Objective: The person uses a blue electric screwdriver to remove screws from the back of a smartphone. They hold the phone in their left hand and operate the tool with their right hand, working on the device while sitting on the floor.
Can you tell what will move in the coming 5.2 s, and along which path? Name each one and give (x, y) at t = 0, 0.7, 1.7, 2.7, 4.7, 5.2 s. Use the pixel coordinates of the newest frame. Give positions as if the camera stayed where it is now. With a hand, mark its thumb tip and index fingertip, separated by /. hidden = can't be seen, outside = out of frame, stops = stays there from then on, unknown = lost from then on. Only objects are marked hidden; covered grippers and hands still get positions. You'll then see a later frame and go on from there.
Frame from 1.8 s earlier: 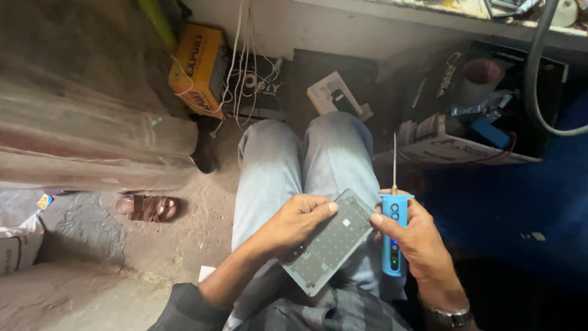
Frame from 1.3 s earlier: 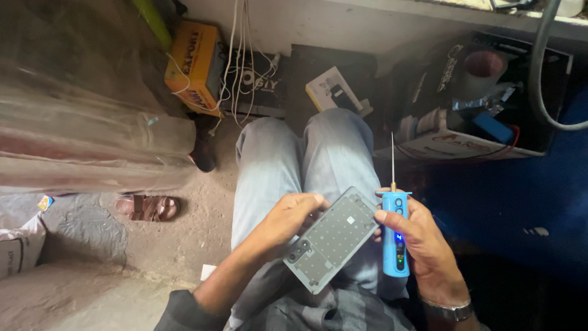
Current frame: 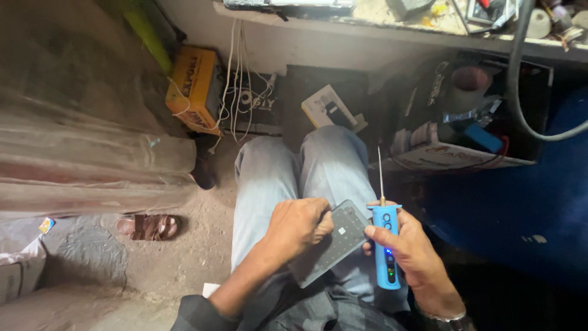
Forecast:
dark smartphone back cover: (329, 244) (306, 229) (306, 229) (306, 229) hidden hidden
blue electric screwdriver: (386, 243) (399, 281) (401, 279) (399, 274) hidden hidden
left hand: (330, 219)/(324, 215) (332, 261)/(336, 243) (282, 265)/(291, 255) (286, 258)/(273, 261) (317, 225)/(323, 209) (341, 226)/(349, 210)
right hand: (369, 229)/(369, 208) (384, 302)/(373, 269) (401, 294)/(382, 273) (402, 282)/(380, 263) unknown

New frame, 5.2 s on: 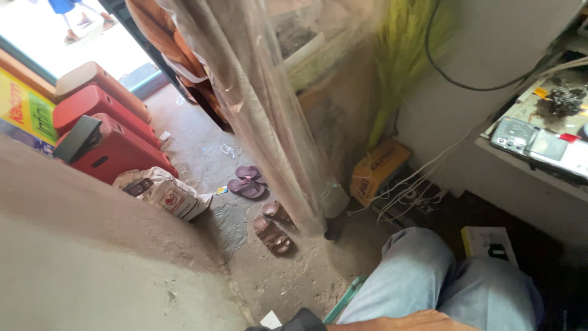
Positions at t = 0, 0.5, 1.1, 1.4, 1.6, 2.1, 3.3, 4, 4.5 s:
dark smartphone back cover: hidden hidden outside outside outside outside (371, 262) (397, 292) (442, 324)
left hand: outside outside (435, 305)/(433, 303) (432, 287)/(433, 302) (426, 283)/(427, 301) (419, 310)/(414, 317) (352, 255)/(358, 254) (367, 281)/(371, 277) (384, 294)/(390, 301)

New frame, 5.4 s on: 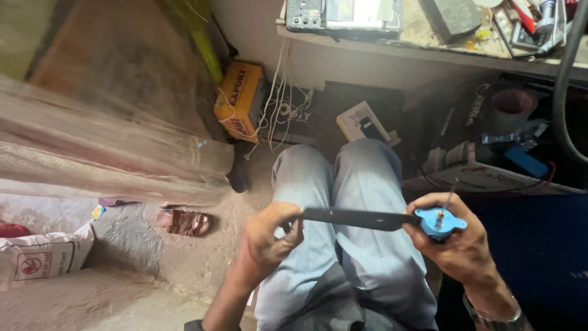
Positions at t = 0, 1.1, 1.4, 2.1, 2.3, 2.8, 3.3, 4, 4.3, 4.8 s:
dark smartphone back cover: (358, 219) (368, 239) (368, 239) (364, 234) (356, 230) (353, 217) (329, 202) (316, 179) (322, 185) (342, 219)
blue electric screwdriver: (440, 224) (438, 236) (436, 235) (438, 223) (432, 220) (422, 210) (448, 171) (482, 11) (535, 29) (535, 29)
left hand: (299, 225)/(298, 213) (299, 227)/(305, 225) (304, 232)/(311, 234) (306, 221)/(309, 222) (301, 221)/(303, 221) (307, 214)/(306, 213) (285, 198)/(287, 199) (279, 201)/(277, 191) (287, 215)/(284, 210) (290, 244)/(282, 217)
right hand: (409, 232)/(417, 205) (417, 225)/(421, 210) (416, 223)/(421, 208) (414, 215)/(418, 200) (405, 214)/(409, 202) (395, 212)/(400, 200) (428, 163)/(434, 139) (459, 27)/outside (437, 72)/(456, 35) (376, 208)/(361, 206)

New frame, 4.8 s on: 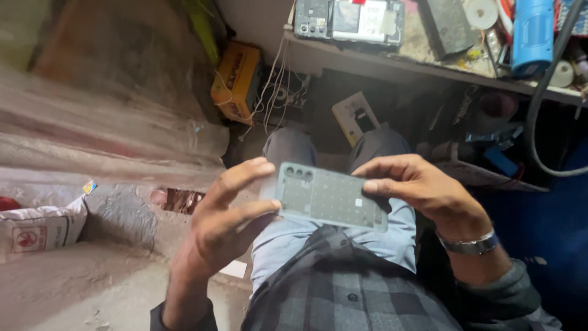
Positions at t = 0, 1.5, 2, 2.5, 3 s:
dark smartphone back cover: (332, 198) (313, 192) (311, 192) (302, 187) (317, 200)
left hand: (282, 222)/(275, 197) (270, 181)/(278, 183) (266, 182)/(272, 182) (254, 178)/(262, 179) (279, 190)/(281, 190)
right hand: (365, 187)/(350, 185) (351, 174)/(344, 171) (354, 176)/(340, 166) (355, 185)/(345, 175) (339, 192)/(333, 178)

